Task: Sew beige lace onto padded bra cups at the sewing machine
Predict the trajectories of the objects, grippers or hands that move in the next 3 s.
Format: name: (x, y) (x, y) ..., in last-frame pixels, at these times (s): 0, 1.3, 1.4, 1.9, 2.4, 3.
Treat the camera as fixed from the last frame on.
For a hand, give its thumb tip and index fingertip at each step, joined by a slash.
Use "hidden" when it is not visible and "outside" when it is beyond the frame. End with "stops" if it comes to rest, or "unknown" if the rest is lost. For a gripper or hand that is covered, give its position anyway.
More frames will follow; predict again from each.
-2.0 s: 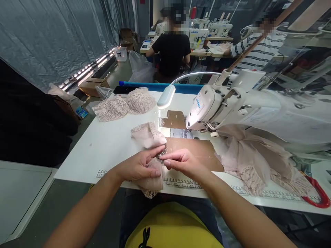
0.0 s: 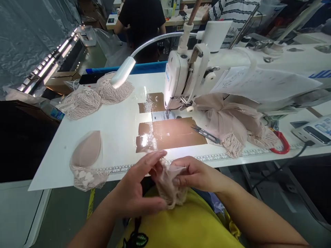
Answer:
beige padded bra cup with lace: (170, 185) (157, 169) (157, 167) (158, 169) (161, 173) (163, 155)
left hand: (164, 209)/(166, 155) (151, 169)/(145, 173) (152, 172)/(147, 176) (147, 172)/(145, 157) (156, 179)/(153, 182) (138, 164)/(157, 148)
right hand: (175, 185)/(176, 184) (166, 165)/(168, 168) (167, 162)/(167, 165) (162, 167)/(164, 171) (161, 169)/(161, 173) (174, 142)/(171, 145)

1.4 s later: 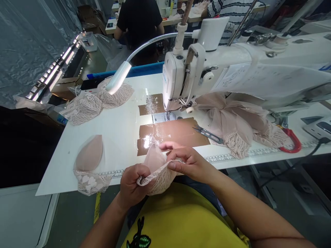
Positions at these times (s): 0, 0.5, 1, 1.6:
beige padded bra cup with lace: (158, 171) (158, 173) (162, 177) (163, 159)
left hand: (153, 176)/(148, 181) (147, 177)/(145, 161) (158, 184)/(154, 186) (137, 169)/(158, 152)
right hand: (167, 166)/(168, 169) (162, 172)/(165, 175) (162, 174)/(162, 178) (173, 146)/(171, 148)

